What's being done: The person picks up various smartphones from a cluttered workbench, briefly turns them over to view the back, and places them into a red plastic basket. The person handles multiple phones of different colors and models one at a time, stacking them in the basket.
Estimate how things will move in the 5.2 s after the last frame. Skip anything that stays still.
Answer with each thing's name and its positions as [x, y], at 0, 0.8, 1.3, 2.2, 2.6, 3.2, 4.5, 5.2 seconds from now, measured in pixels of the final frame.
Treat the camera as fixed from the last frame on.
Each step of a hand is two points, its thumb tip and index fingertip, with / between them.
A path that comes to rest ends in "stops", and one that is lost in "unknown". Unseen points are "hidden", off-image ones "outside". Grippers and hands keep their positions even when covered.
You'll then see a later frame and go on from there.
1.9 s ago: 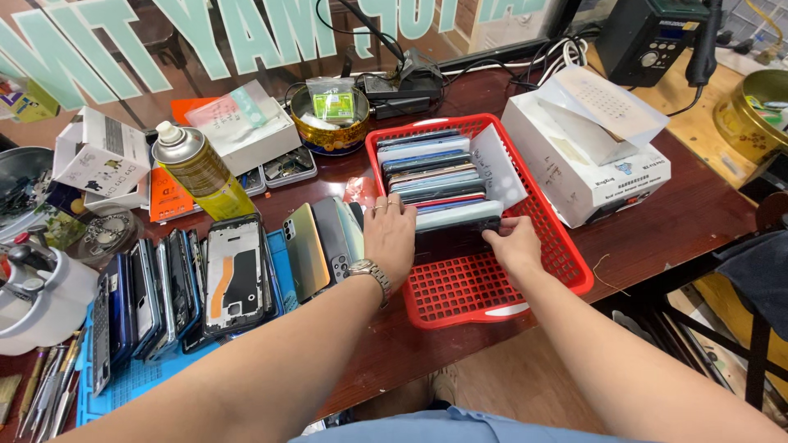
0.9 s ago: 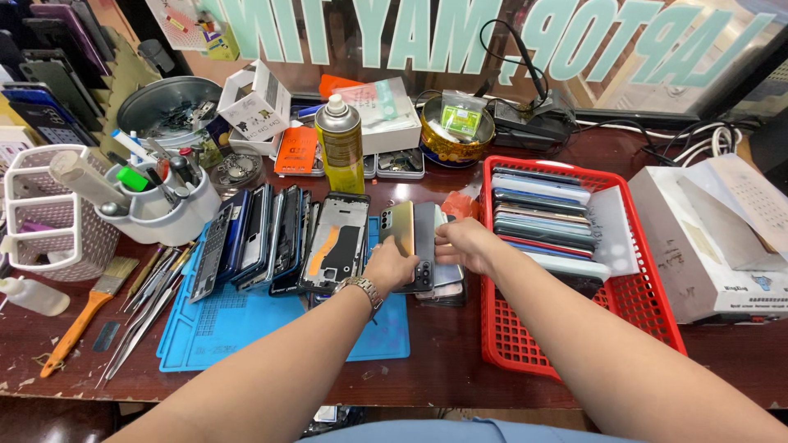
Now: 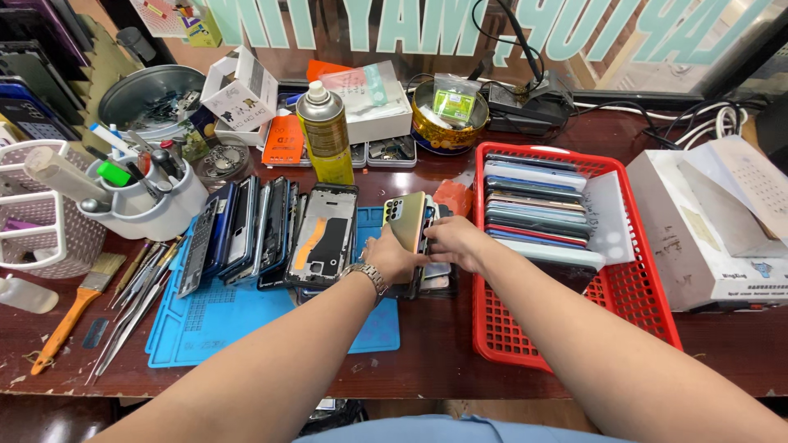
gold gradient phone with stacked housing: [404, 221] [432, 216] [486, 222] [515, 245] [577, 289] [557, 295] [520, 310] [520, 310]
dark gray phone housing with orange flex cable: [323, 234] [323, 234] [323, 234] [323, 234] [323, 234] [323, 234] [333, 234] [302, 227]
left hand: [430, 265]/[389, 225] [397, 185]/[456, 209] [437, 192]/[469, 208] [515, 254]/[531, 254] [526, 274]/[531, 263] [518, 288]/[522, 273] [347, 246]/[306, 211] [291, 221]/[288, 204]
right hand: [427, 228]/[427, 226] [449, 193]/[452, 166] [529, 187]/[520, 181] [550, 214]/[541, 181] [600, 290]/[599, 274] [562, 284]/[566, 274] [364, 238]/[357, 231] [310, 218]/[309, 226]

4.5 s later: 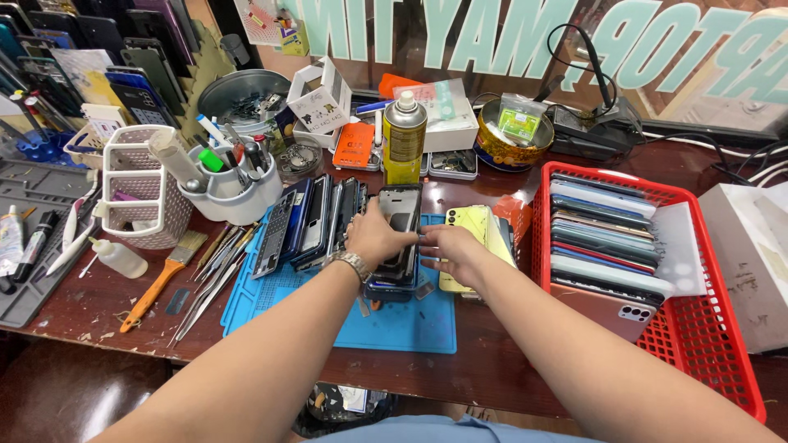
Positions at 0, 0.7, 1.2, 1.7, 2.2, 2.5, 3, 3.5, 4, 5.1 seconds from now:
dark gray phone housing with orange flex cable: [396, 231] [369, 222] [375, 217] [371, 199] [378, 219] [394, 227] [550, 247] [628, 321] [606, 315] [572, 318]
yellow phone: [465, 234] [465, 234] [465, 234] [465, 234] [465, 234] [465, 234] [465, 234] [465, 234] [465, 234] [469, 250]
left hand: [416, 242]/[378, 207] [373, 212]/[363, 198] [378, 216]/[369, 193] [345, 192]/[373, 199] [373, 189]/[394, 215] [390, 229]/[419, 228] [510, 247]/[509, 237] [580, 297]/[594, 290] [567, 286]/[592, 269] [459, 249]/[449, 256]
right hand: [428, 238]/[420, 231] [389, 212]/[383, 220] [389, 208]/[385, 207] [406, 202]/[403, 212] [385, 211]/[383, 225] [441, 188]/[439, 168] [608, 228]/[597, 216] [678, 333]/[676, 321] [635, 325]/[632, 315] [496, 256]/[487, 255]

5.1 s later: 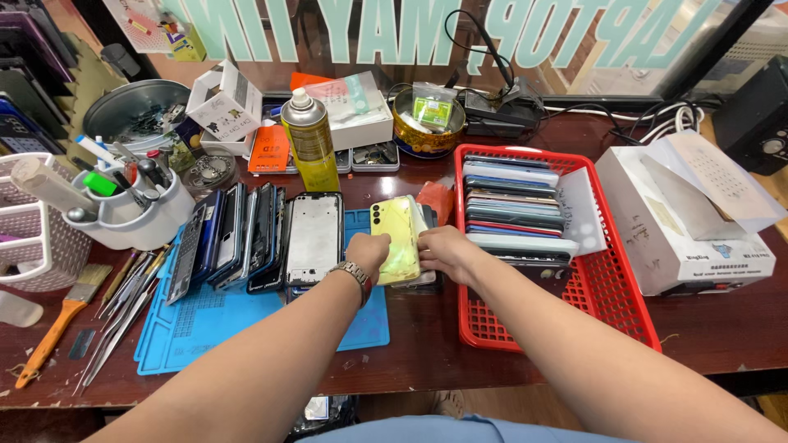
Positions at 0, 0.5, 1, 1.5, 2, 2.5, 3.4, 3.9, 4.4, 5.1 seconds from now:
yellow phone: [396, 239] [411, 192] [446, 200] [454, 210] [419, 211] [408, 176] [420, 168] [433, 173] [444, 179] [573, 272]
left hand: [386, 239]/[380, 248] [399, 198]/[401, 188] [429, 183]/[438, 181] [470, 185]/[464, 182] [458, 184]/[452, 167] [412, 159]/[416, 148] [429, 149]/[448, 156] [410, 144]/[448, 158] [431, 162]/[440, 161] [532, 264]/[530, 254]
right hand: [420, 241]/[413, 241] [437, 210]/[430, 190] [471, 215]/[471, 184] [449, 204]/[440, 194] [441, 204]/[428, 189] [430, 179]/[433, 157] [421, 186]/[425, 153] [469, 163]/[476, 150] [478, 172]/[472, 156] [605, 269]/[593, 260]

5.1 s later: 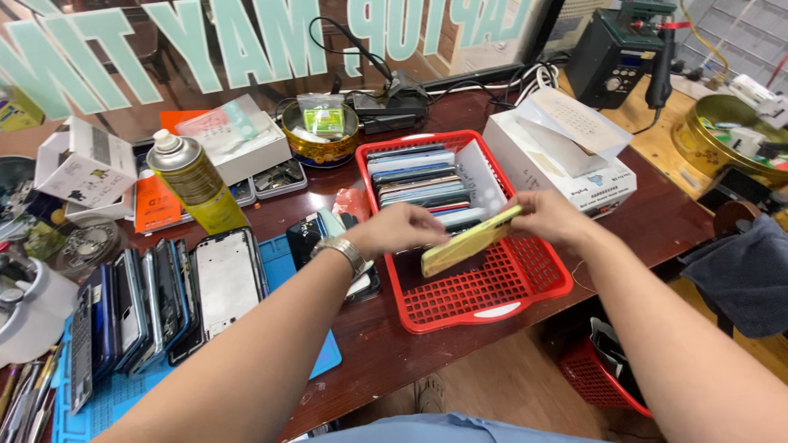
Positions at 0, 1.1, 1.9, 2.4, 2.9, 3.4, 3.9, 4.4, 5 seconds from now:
yellow phone: [470, 241] [419, 261] stops
glossy blue phone back with stacked covers: [307, 241] [307, 241] [302, 252] [311, 211] [363, 189] [312, 250] [291, 255] [295, 252] [298, 248]
left hand: [444, 242]/[443, 233] [384, 223]/[359, 207] [315, 251]/[315, 263] [311, 204]/[310, 194] [332, 191]/[335, 184] [317, 242]/[327, 248] [306, 243]/[319, 250] [304, 247]/[317, 251] [290, 224]/[304, 223]
right hand: [510, 226]/[499, 221] [471, 213]/[488, 185] [327, 262]/[326, 262] [365, 223]/[355, 219] [409, 209]/[400, 207] [351, 264]/[354, 247] [329, 273]/[326, 250] [332, 277]/[332, 246] [349, 249]/[343, 223]

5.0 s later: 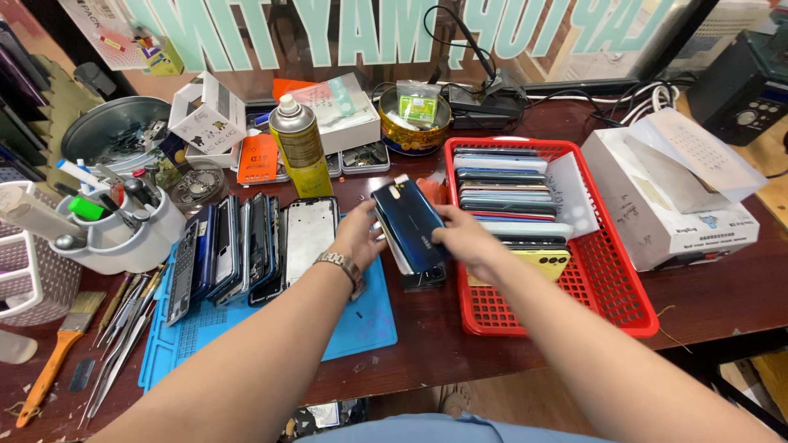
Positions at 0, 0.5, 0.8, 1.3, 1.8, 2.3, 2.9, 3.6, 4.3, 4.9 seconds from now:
glossy blue phone back with stacked covers: [408, 224] [535, 219] [560, 269] [558, 270] [505, 269] stops
black phone with rubber band: [425, 277] [425, 277] [425, 277] [425, 277] [425, 277] [416, 232] [420, 217] [407, 231] [401, 202] [447, 202]
black phone with rubber band: hidden hidden hidden hidden hidden hidden [421, 276] [405, 247] [385, 211] [379, 220]
left hand: [373, 200]/[384, 202] [466, 191]/[467, 180] [488, 256]/[488, 241] [502, 289]/[515, 238] [424, 223]/[410, 198] [395, 237]/[402, 245] [404, 242]/[411, 238] [400, 231]/[392, 239] [390, 197]/[395, 198] [350, 192]/[403, 206]
right hand: [429, 236]/[425, 209] [550, 248]/[545, 228] [570, 276]/[563, 259] [538, 272]/[570, 238] [484, 201]/[480, 191] [412, 247]/[422, 250] [425, 207]/[439, 186] [417, 225]/[419, 226] [414, 179]/[414, 168] [457, 180]/[443, 176]

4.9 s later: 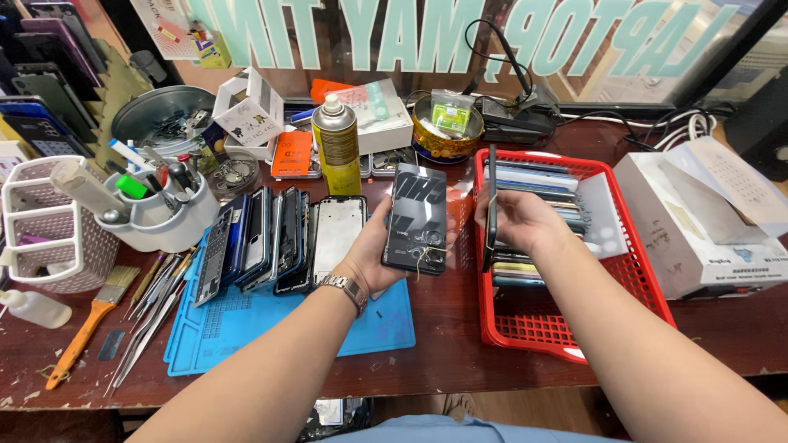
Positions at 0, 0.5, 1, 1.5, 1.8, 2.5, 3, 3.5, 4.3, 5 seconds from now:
black phone with rubber band: [490, 207] [463, 239] [574, 288] [582, 305] [574, 303] [551, 307] stops
black phone with rubber band: [416, 219] [451, 230] [573, 268] [577, 291] [563, 290] [562, 292] hidden hidden hidden hidden
black Oppo phone with white inner plate: [337, 239] [337, 239] [337, 239] [337, 239] [337, 239] [337, 239] [347, 234] [337, 233] [363, 228] [556, 263]
left hand: [390, 191]/[439, 208] [476, 233]/[485, 245] [550, 287]/[552, 255] [531, 300]/[559, 264] [522, 298]/[538, 252] [525, 297]/[539, 249] [362, 244]/[335, 220] [353, 241]/[323, 227] [319, 208]/[368, 209] [528, 255]/[526, 234]
right hand: [490, 190]/[476, 184] [486, 204]/[490, 178] [607, 248]/[590, 256] [581, 286]/[584, 293] [578, 277]/[576, 288] [583, 277]/[591, 275] [402, 232]/[392, 230] [358, 228]/[349, 222] [407, 183]/[389, 177] [625, 249]/[601, 234]

